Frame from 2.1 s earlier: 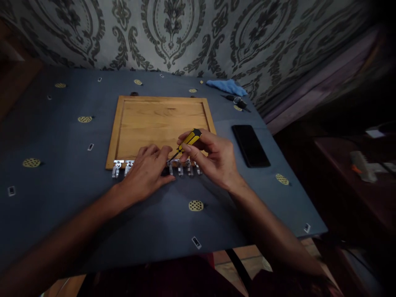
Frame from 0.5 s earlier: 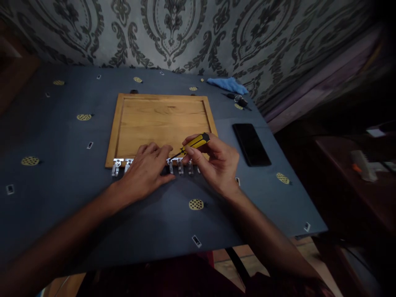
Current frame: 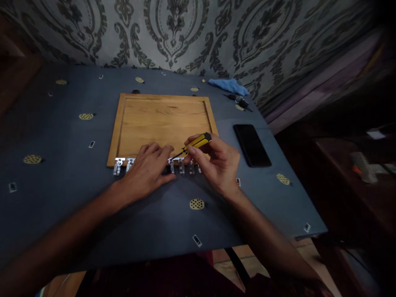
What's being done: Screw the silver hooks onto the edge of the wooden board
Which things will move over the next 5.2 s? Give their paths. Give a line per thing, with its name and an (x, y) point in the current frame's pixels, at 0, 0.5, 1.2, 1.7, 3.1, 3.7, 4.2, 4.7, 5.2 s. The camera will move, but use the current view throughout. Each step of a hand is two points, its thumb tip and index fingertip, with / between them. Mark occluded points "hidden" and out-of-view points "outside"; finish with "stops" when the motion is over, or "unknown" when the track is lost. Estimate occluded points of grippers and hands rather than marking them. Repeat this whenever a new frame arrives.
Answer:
yellow and black screwdriver: (192, 145) (187, 144) (210, 142) (216, 141) (206, 146) (221, 143) (230, 139) (226, 141) (223, 141)
left hand: (173, 174)/(173, 155) (173, 173)/(174, 155) (174, 173)/(175, 153) (174, 176)/(173, 148) (165, 171)/(161, 145) (166, 174)/(169, 159) (165, 175)/(173, 162) (165, 175)/(175, 165) (165, 174)/(177, 166)
right hand: (185, 145)/(187, 148) (178, 145)/(186, 151) (202, 140)/(205, 146) (207, 140)/(213, 145) (195, 146)/(204, 155) (211, 140)/(220, 151) (220, 135)/(230, 147) (216, 137)/(228, 150) (208, 138)/(225, 150)

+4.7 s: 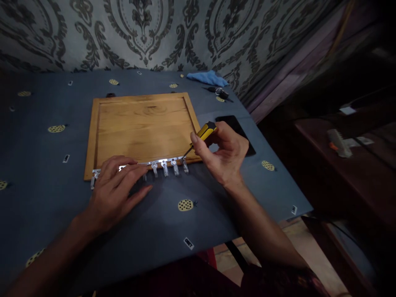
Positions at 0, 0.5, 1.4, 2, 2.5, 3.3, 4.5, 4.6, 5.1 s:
yellow and black screwdriver: (200, 138) (197, 139) (202, 138) (200, 141) (201, 140) (200, 140) (217, 133) (213, 135) (202, 139)
left hand: (145, 181)/(153, 170) (145, 181)/(154, 171) (144, 182)/(149, 176) (183, 175)/(188, 148) (184, 172)/(187, 146) stops
right hand: (189, 135)/(203, 147) (182, 137)/(201, 147) (191, 142)/(192, 137) (190, 146)/(192, 146) (192, 145)/(199, 152) (190, 146)/(190, 145) (204, 128)/(218, 139) (197, 132)/(215, 142) (188, 139)/(202, 146)

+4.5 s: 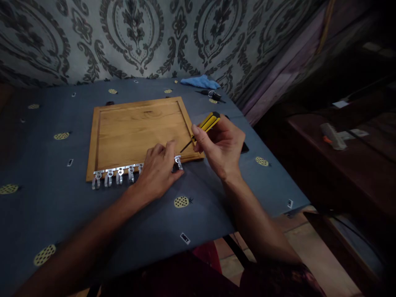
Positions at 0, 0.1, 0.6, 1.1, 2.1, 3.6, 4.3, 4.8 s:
yellow and black screwdriver: (201, 130) (199, 133) (190, 137) (187, 139) (187, 139) (199, 133) (198, 134) (193, 135)
left hand: (178, 168)/(179, 144) (178, 168)/(179, 145) (179, 169)/(179, 147) (179, 169)/(180, 149) (180, 169)/(179, 152) (179, 169)/(179, 151) (181, 172)/(180, 152) (162, 159)/(160, 139)
right hand: (188, 126)/(204, 136) (183, 130)/(202, 139) (176, 138)/(192, 144) (176, 143)/(183, 144) (175, 146)/(180, 136) (184, 131)/(196, 137) (182, 133)/(194, 139) (180, 134)/(189, 138)

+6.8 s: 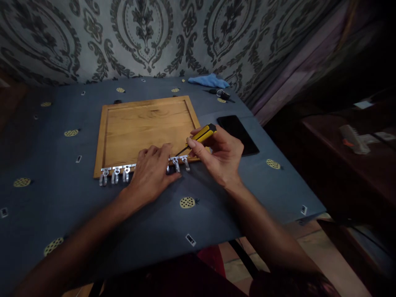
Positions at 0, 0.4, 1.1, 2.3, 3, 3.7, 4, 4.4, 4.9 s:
yellow and black screwdriver: (197, 139) (194, 141) (191, 143) (191, 146) (200, 141) (197, 142) (198, 140) (198, 141) (196, 144)
right hand: (183, 140)/(190, 139) (180, 144)/(189, 146) (175, 149)/(189, 150) (175, 150)/(193, 153) (183, 142)/(198, 149) (180, 143)/(197, 151) (181, 143)/(196, 149) (181, 143)/(197, 150) (180, 145)/(194, 152)

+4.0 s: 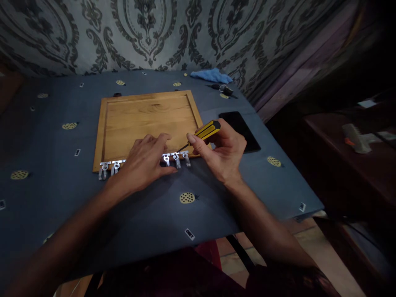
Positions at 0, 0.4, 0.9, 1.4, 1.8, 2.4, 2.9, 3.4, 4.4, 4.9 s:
yellow and black screwdriver: (200, 134) (201, 135) (198, 138) (199, 136) (195, 137) (189, 141) (189, 141) (187, 143) (184, 137) (161, 137)
left hand: (173, 169)/(171, 143) (176, 172)/(178, 148) (179, 170)/(179, 146) (147, 144)/(154, 139) (128, 139)/(133, 133) (161, 171)/(156, 145) (170, 172)/(167, 148) (171, 171)/(169, 148) (173, 172)/(174, 158) (79, 141)/(76, 137)
right hand: (183, 136)/(199, 143) (183, 136)/(199, 144) (181, 139)/(196, 147) (184, 136)/(195, 141) (181, 141)/(187, 139) (178, 144)/(182, 141) (176, 144)/(182, 141) (174, 145)/(179, 141) (176, 136)/(180, 135) (156, 135)/(158, 133)

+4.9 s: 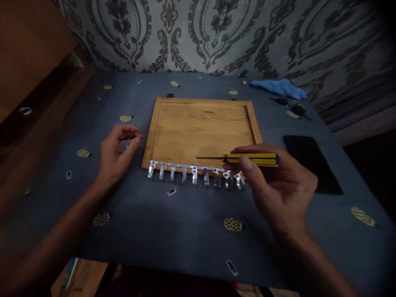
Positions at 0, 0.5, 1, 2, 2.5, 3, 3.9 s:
yellow and black screwdriver: (241, 158) (240, 157) (256, 161) (369, 193) (324, 188) (313, 176) (299, 173)
left hand: (140, 138)/(138, 133) (144, 141)/(145, 138) (145, 142)/(144, 140) (148, 144)/(144, 140) unknown
right hand: (237, 156)/(236, 153) (246, 157)/(245, 149) (272, 162)/(265, 153) outside/(395, 188) (332, 192)/(335, 182) (343, 178)/(328, 169) (299, 172)/(299, 161)

